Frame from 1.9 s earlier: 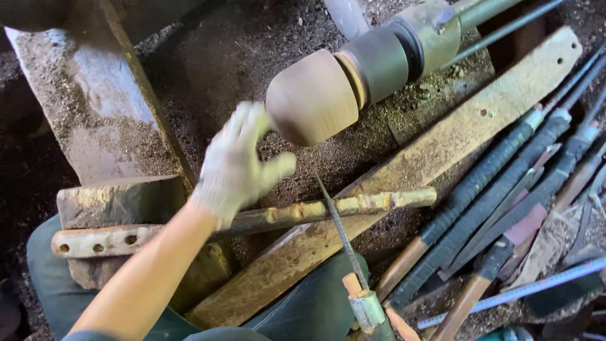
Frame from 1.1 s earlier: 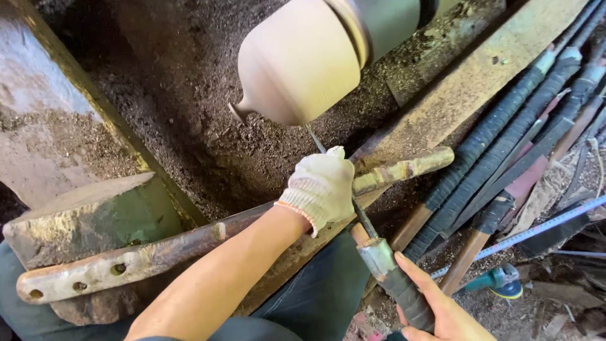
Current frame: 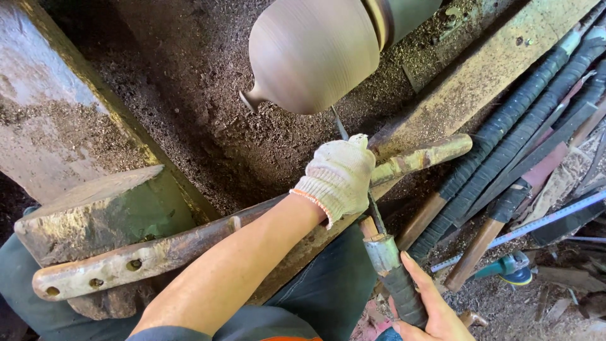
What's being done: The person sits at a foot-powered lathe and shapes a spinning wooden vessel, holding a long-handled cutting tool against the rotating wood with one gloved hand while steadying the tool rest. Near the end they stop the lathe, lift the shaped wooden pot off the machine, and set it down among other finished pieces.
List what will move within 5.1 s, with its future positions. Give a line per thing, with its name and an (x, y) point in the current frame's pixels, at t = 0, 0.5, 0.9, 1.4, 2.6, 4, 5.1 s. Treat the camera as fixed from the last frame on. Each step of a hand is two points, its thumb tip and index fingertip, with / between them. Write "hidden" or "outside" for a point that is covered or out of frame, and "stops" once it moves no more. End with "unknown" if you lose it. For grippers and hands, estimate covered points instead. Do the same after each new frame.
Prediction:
long turning tool with pointed blade and black-wrapped handle: (388, 264) (356, 275) (347, 278) (365, 271) (370, 267) (381, 256) (368, 265)
notched wooden tool rest bar with three holes: (256, 215) (232, 222) (227, 230) (230, 228) (228, 227) (234, 224) (227, 228)
left hand: (362, 196)/(355, 175) (329, 213)/(322, 186) (329, 217)/(321, 187) (334, 210)/(325, 185) (331, 208)/(328, 180) (338, 208)/(326, 177) (334, 213)/(326, 180)
right hand: (393, 324)/(400, 255) outside/(371, 267) (345, 340)/(360, 268) (368, 331)/(379, 262) (375, 331)/(384, 265) (395, 311)/(397, 258) (372, 331)/(377, 273)

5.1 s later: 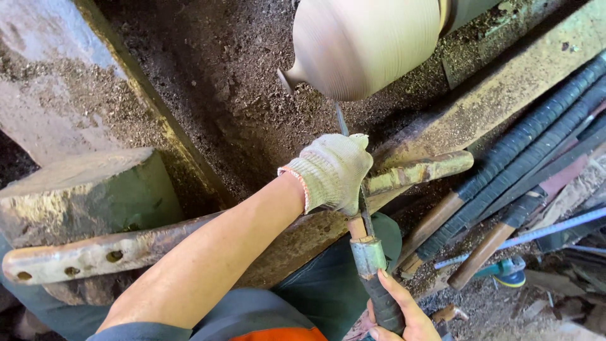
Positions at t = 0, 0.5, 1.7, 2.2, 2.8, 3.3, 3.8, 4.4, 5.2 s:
long turning tool with pointed blade and black-wrapped handle: (372, 265) (363, 267) hidden hidden (379, 290) (358, 286) (360, 284) (363, 285) (365, 282)
notched wooden tool rest bar with three holes: (241, 216) (240, 219) (258, 194) (270, 189) (240, 205) (233, 210) stops
left hand: (350, 212)/(345, 178) (350, 206)/(348, 178) (294, 99)/(267, 54) (307, 182)/(309, 158) (328, 147)/(367, 124) (326, 182)/(325, 150) (327, 184)/(323, 161) (330, 186)/(325, 163) (334, 184)/(330, 162)

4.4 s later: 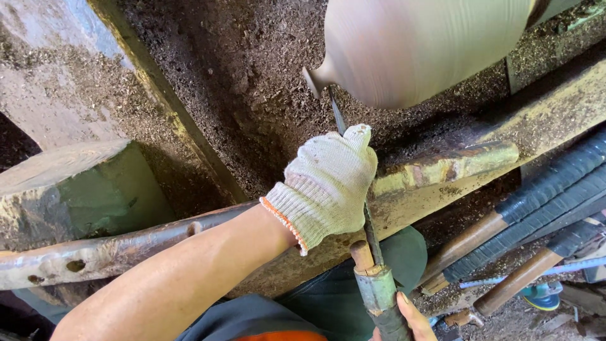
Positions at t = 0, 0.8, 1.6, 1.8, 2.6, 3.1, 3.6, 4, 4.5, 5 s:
long turning tool with pointed blade and black-wrapped handle: (380, 297) (382, 297) (583, 283) (605, 221) outside stops
long turning tool with curved-tip blade and black-wrapped handle: (557, 175) (557, 175) (557, 175) (557, 175) (557, 175) outside outside outside (424, 329) (332, 287)
notched wooden tool rest bar with three holes: (254, 214) (254, 214) (205, 140) (205, 140) (242, 185) (254, 249) (259, 197) (259, 196) (226, 202) (211, 208)
left hand: (353, 206)/(349, 180) (357, 205)/(356, 179) (237, 75)/(206, 41) (230, 116)/(198, 65) (208, 238)/(201, 214) (383, 88)/outside (377, 177)/(330, 113) (372, 204)/(359, 151) (369, 166)/(413, 126) (348, 166)/(350, 143)
right hand: (400, 293)/(379, 297) (404, 292)/(376, 297) outside outside (448, 205)/(519, 205) (553, 283)/(589, 260) unknown

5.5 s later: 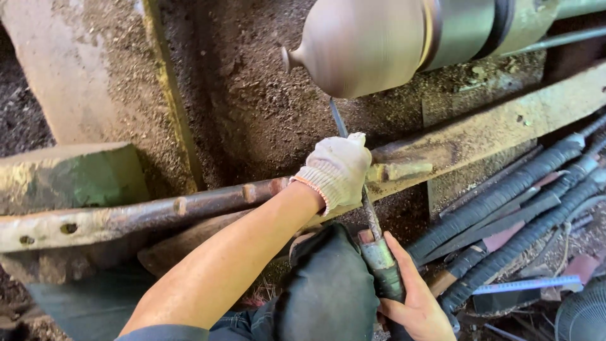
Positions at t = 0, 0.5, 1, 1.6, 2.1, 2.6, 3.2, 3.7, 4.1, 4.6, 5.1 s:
long turning tool with curved-tip blade and black-wrapped handle: (383, 265) (375, 262) (358, 266) (376, 266) (391, 264) (371, 267) (392, 313) (426, 265) (419, 258) (402, 265) (395, 272)
notched wooden tool rest bar with three holes: (208, 202) (209, 207) (207, 213) (209, 206) (207, 199) (206, 205) (198, 199) (219, 192) (225, 188) stops
left hand: (352, 189)/(351, 167) (353, 192)/(350, 173) (351, 191)/(353, 172) (355, 190)/(355, 169) (352, 185)/(349, 166) (354, 192)/(354, 173) (350, 175)/(368, 151) (358, 173)/(360, 146) (362, 178)/(360, 151) (359, 176)/(366, 152) (358, 174)/(373, 145)
right hand: (380, 307)/(385, 233) (367, 308)/(374, 240) (356, 310)/(368, 247) (367, 308)/(375, 241) (380, 303)/(383, 238) (355, 305)/(367, 244) outside/(386, 276) (425, 319)/(418, 240) (429, 325)/(424, 247) (399, 325)/(403, 252) (371, 323)/(385, 257)

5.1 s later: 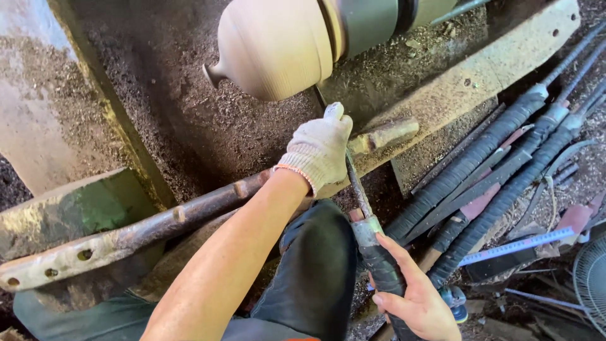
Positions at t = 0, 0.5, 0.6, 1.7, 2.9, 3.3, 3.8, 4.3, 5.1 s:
long turning tool with curved-tip blade and black-wrapped handle: (372, 242) (383, 259) (388, 264) (404, 231) (378, 242) (391, 235) (378, 240) (389, 230) (387, 232)
notched wooden tool rest bar with three holes: (210, 204) (236, 210) (239, 212) (218, 217) (219, 217) stops
left hand: (333, 161)/(342, 130) (338, 179)/(359, 138) (315, 194)/(331, 159) (336, 164)/(338, 144) (335, 161)/(340, 141) (337, 167)/(336, 152) stops
right hand: (375, 302)/(378, 235) (384, 313)/(392, 248) (394, 318)/(394, 261) (429, 297)/(412, 228) (390, 310)/(386, 244) (407, 301)/(396, 234) (385, 303)/(384, 238) (408, 295)/(392, 229) (400, 295)/(393, 234)

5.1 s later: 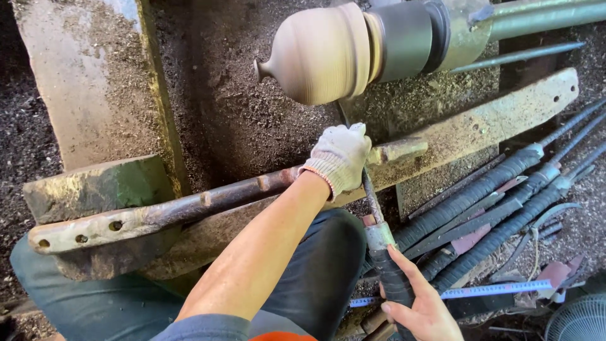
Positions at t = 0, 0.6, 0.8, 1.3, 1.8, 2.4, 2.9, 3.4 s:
long turning tool with curved-tip blade and black-wrapped handle: (383, 247) (387, 246) (382, 247) (376, 248) (403, 235) (400, 238) (393, 242) (398, 245)
notched wooden tool rest bar with three holes: (231, 193) (229, 193) (229, 186) (232, 193) (234, 187) (237, 188) (251, 192) (232, 189)
left hand: (352, 170)/(356, 155) (351, 169)/(355, 155) (348, 170)/(353, 156) (348, 169)/(355, 153) (357, 163)/(355, 150) (359, 165)/(357, 153) (360, 168)/(369, 148) (356, 153)/(363, 141)
right hand: (384, 311)/(389, 250) (389, 312)/(392, 251) (381, 314)/(386, 253) (372, 310)/(380, 252) (420, 300)/(407, 241) (408, 304)/(405, 245) (394, 305)/(401, 249) (413, 313)/(408, 241)

